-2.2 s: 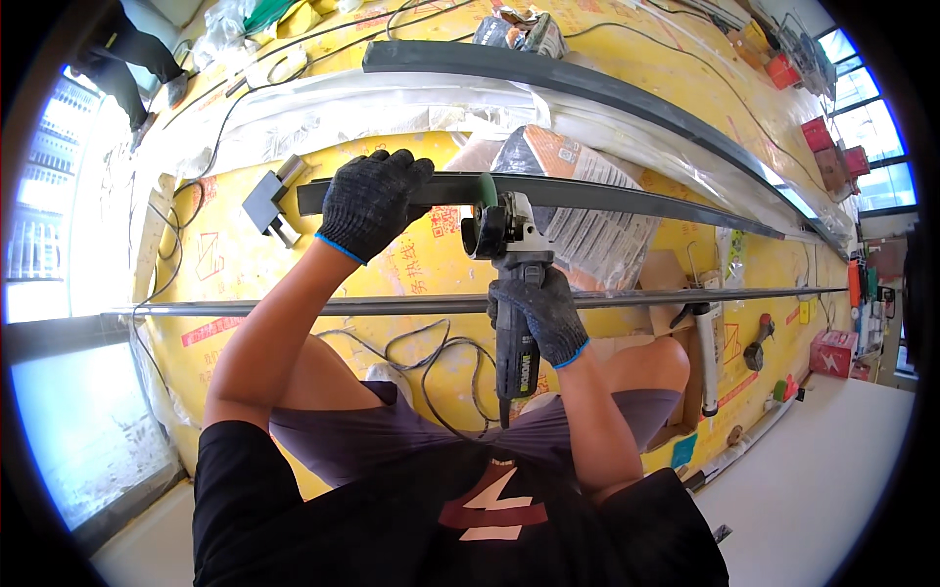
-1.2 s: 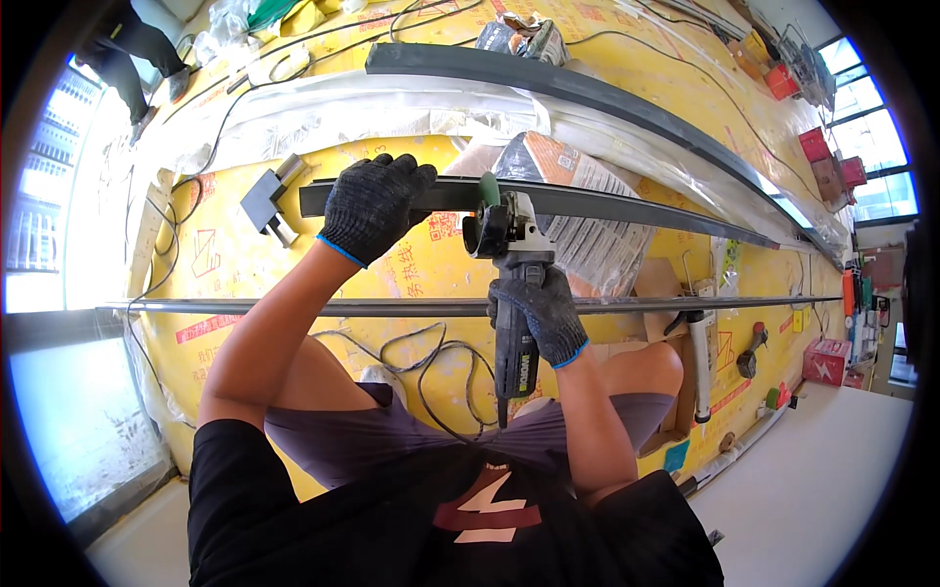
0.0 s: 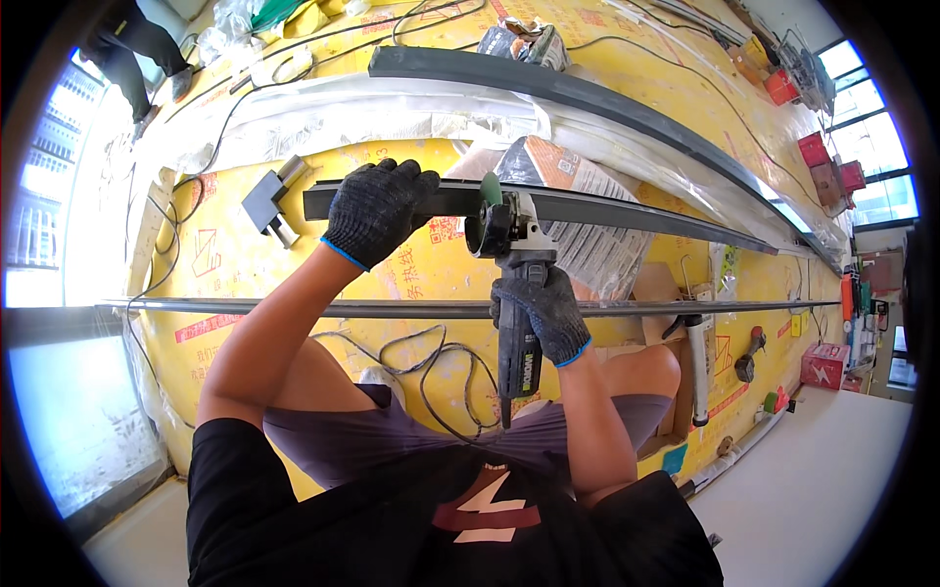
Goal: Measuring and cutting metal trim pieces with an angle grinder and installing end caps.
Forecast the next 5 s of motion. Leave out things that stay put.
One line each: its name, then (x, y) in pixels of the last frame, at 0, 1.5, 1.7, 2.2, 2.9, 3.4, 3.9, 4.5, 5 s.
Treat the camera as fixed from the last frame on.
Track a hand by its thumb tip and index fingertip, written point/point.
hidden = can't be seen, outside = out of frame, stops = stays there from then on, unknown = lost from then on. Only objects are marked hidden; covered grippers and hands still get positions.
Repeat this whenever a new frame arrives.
angle grinder with green disc: (523, 267) (561, 275) (551, 279) (517, 285) (507, 287) (509, 283) (517, 279) stops
long dark grey metal trim: (576, 207) (593, 197) (574, 196) (546, 193) (543, 195) (545, 192) (550, 192) (552, 195) (558, 196)
left hand: (427, 214)/(426, 184) (409, 198)/(419, 178) (409, 207)/(421, 186) (395, 208)/(408, 149) (396, 204)/(409, 148) stops
right hand: (504, 285)/(501, 268) (548, 293)/(539, 291) (535, 297)/(528, 294) (501, 300)/(501, 285) (493, 299)/(493, 286) (494, 294)/(494, 285) (502, 280)/(501, 282) stops

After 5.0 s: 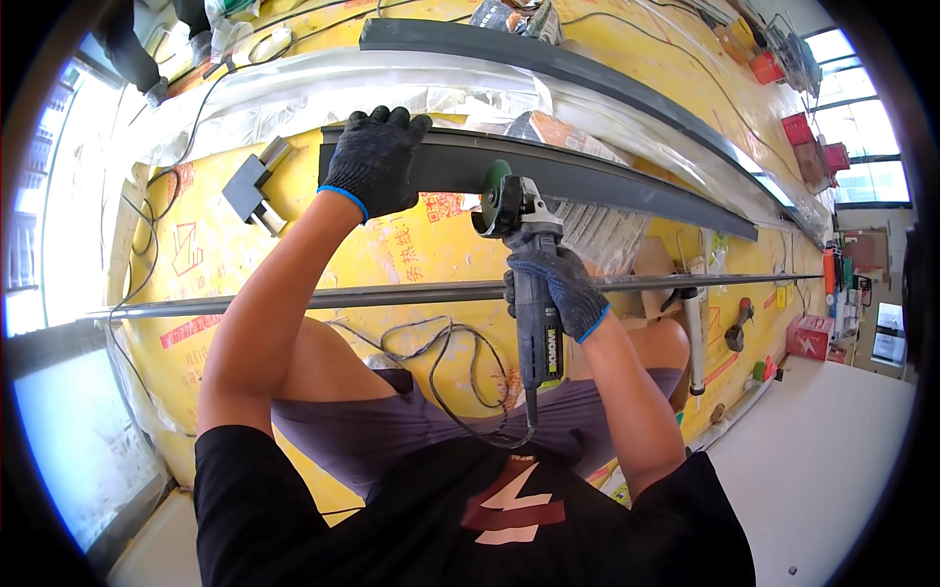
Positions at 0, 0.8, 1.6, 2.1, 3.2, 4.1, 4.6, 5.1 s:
angle grinder with green disc: (533, 255) (534, 251) (533, 247) (533, 245) (534, 240) (537, 238) (546, 242) (549, 231)
right hand: (516, 256)/(515, 255) (517, 250)/(515, 251) (518, 244)/(513, 247) (517, 240)/(511, 246) (516, 234)/(509, 233) (519, 230)/(511, 232) (528, 226)/(522, 235) (532, 208)/(526, 226)

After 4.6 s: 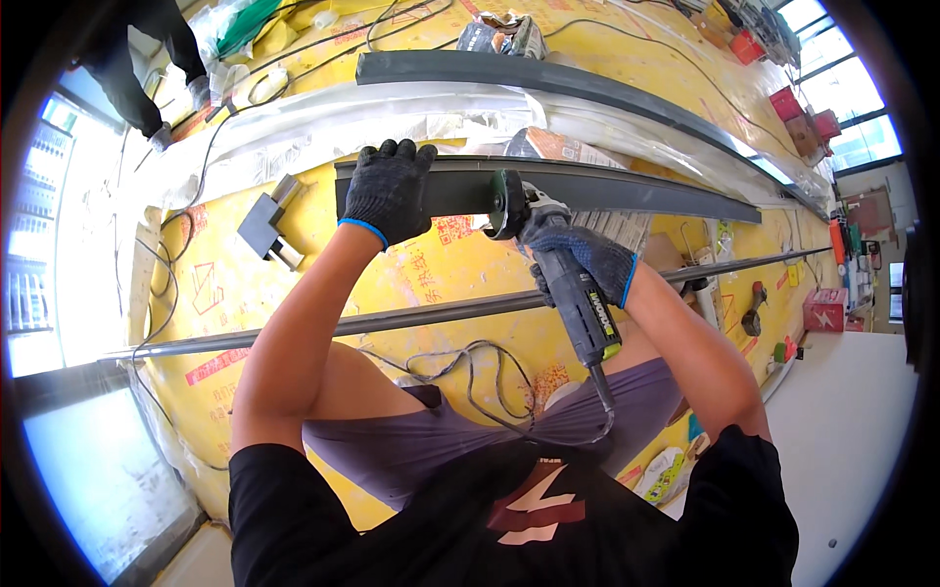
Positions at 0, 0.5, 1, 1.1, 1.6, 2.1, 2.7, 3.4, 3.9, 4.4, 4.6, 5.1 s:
angle grinder with green disc: (554, 249) (556, 240) (555, 235) (557, 236) (557, 228) (555, 224) (554, 225) (565, 217) (612, 246) (621, 255) (621, 198) (582, 161)
long dark grey metal trim: (579, 185) (584, 185) (586, 183) (588, 185) (592, 185) (592, 186) (592, 186) (614, 188) (548, 180) (557, 183) (558, 185) (544, 193)
left hand: (420, 211)/(427, 153) (421, 212)/(427, 153) (419, 212)/(425, 153) (419, 209)/(426, 154) (418, 209)/(426, 155) (420, 208)/(427, 156) (419, 211)/(426, 156) (421, 213)/(426, 159) (416, 214)/(424, 156) (407, 212)/(422, 156) (402, 215)/(413, 158) (397, 217)/(416, 161)
right hand: (536, 236)/(531, 246) (537, 220)/(534, 237) (539, 215)/(534, 233) (539, 215)/(534, 233) (533, 207)/(528, 230) (534, 198)/(523, 225) (532, 200)/(522, 223) (546, 197)/(538, 218) (617, 240)/(592, 252) (627, 256)/(601, 246) (630, 194)/(601, 188) (586, 153)/(569, 153)

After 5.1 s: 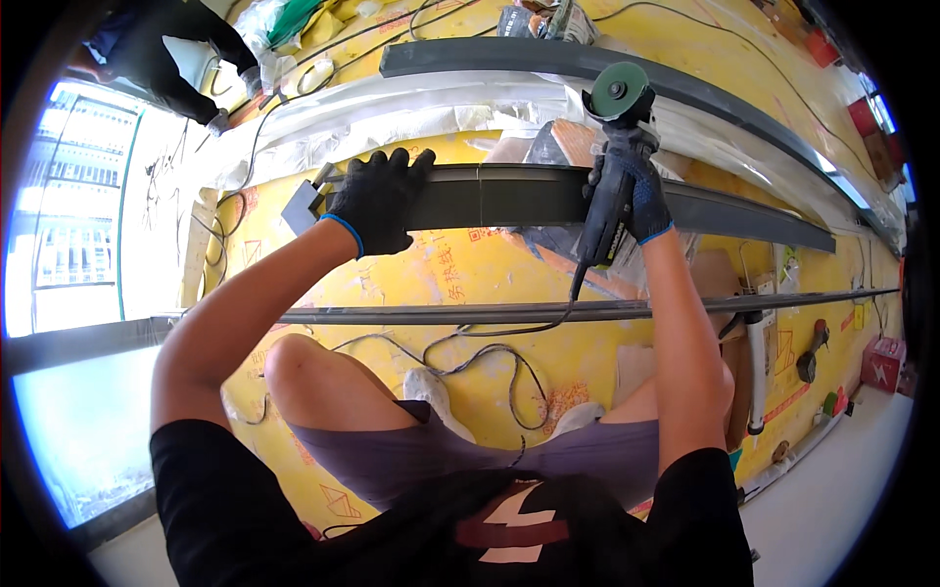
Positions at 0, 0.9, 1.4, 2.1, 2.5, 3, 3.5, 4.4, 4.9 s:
angle grinder with green disc: (617, 158) (635, 179) (633, 182) (563, 261) (533, 252) (536, 244) (537, 238) stops
long dark grey metal trim: (566, 195) (560, 196) (567, 206) (596, 164) (589, 159) (594, 155) (595, 159) (603, 165) (606, 166)
left hand: (403, 215)/(421, 159) (410, 228)/(417, 166) (411, 244)/(406, 201) (414, 168)/(412, 124) (413, 165)/(417, 115) (415, 168)/(411, 119) (415, 173)/(411, 124) (416, 174)/(406, 132) (416, 175)/(406, 131)
right hand: (620, 149)/(603, 149) (641, 180)/(615, 158) (636, 182)/(614, 168) (544, 282)/(550, 259) (512, 267)/(520, 253) (517, 259)/(522, 242) (517, 251)/(521, 240) (514, 237)/(518, 226) (513, 236)/(515, 230)

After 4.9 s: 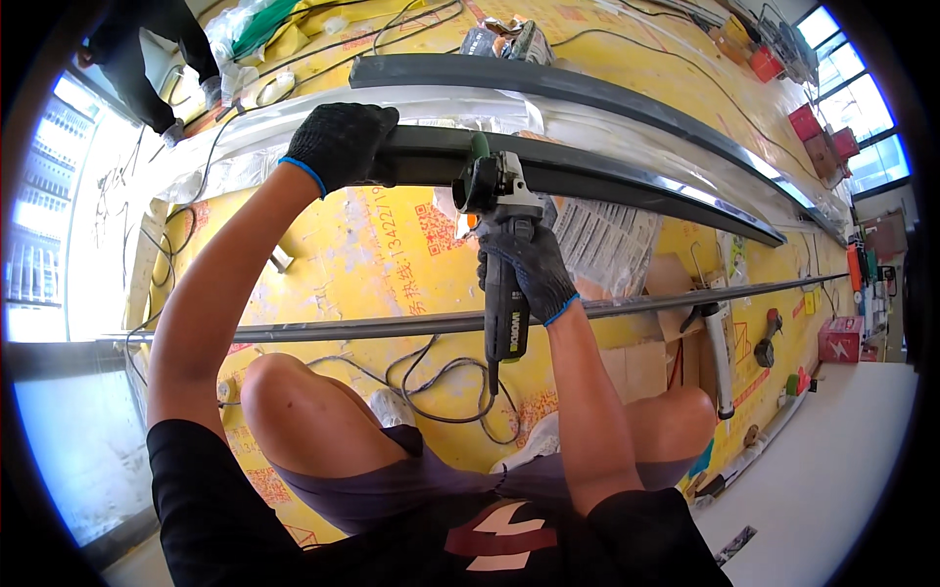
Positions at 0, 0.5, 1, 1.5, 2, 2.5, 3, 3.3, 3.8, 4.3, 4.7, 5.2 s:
angle grinder with green disc: (504, 235) (504, 236) (503, 236) (577, 191) (574, 166) (577, 169) (582, 169) (582, 173) (566, 164) (611, 109) (677, 83) (492, 94)
long dark grey metal trim: (573, 170) (574, 171) (578, 173) (551, 163) (539, 183) (539, 171) (522, 179) (522, 179) (522, 179) (522, 179) (515, 194) (525, 192)
short dark grey metal trim piece: hidden hidden hidden hidden hidden (402, 178) (341, 177) (349, 211) (323, 228) stops
left hand: (385, 180)/(380, 133) (381, 172)/(379, 131) (379, 174)/(377, 133) (381, 169)/(379, 128) (384, 217)/(375, 186) (379, 197)/(379, 156) (335, 193)/(328, 173) (350, 208)/(328, 190) (501, 249)/(466, 223) (524, 181)/(517, 188) (555, 189)/(550, 184) (570, 177)/(567, 186)
right hand: (488, 237)/(486, 234) (483, 241)/(485, 240) (481, 240)/(485, 232) (573, 192)/(554, 189) (580, 160)/(562, 157) (582, 164)/(560, 166) (591, 164)/(567, 161) (588, 168)/(565, 159) (571, 153)/(550, 151) (615, 99)/(591, 98) (672, 121)/(673, 96) (515, 83)/(480, 58)

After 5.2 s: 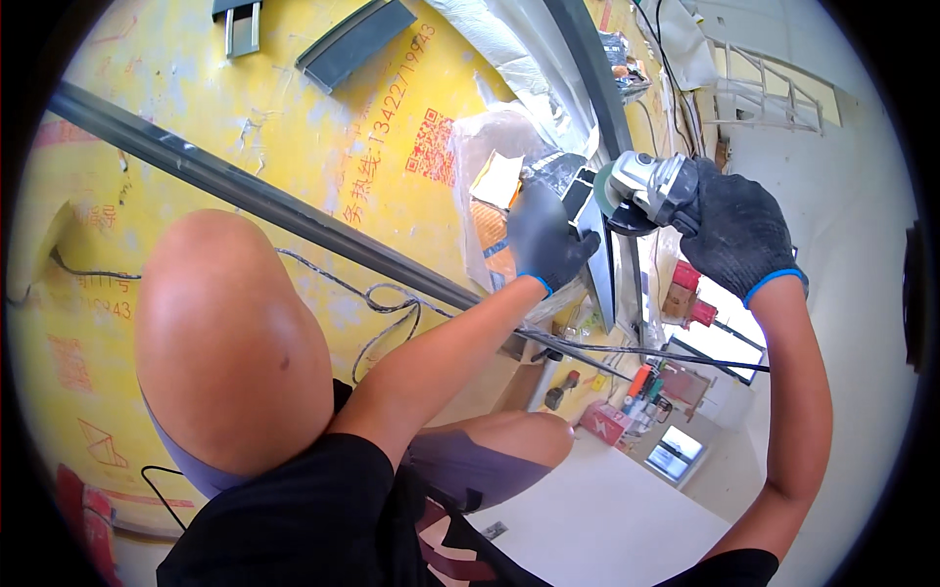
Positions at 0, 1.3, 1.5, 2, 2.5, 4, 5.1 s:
angle grinder with green disc: (679, 197) (653, 193) (651, 195) (651, 191) (657, 188) (638, 207) (649, 184)
right hand: (704, 227)/(704, 177) (685, 219)/(681, 174) (685, 222)/(679, 173) (687, 219)/(680, 168) (689, 216)/(684, 166) (674, 235)/(668, 179) (680, 205)/(681, 166)

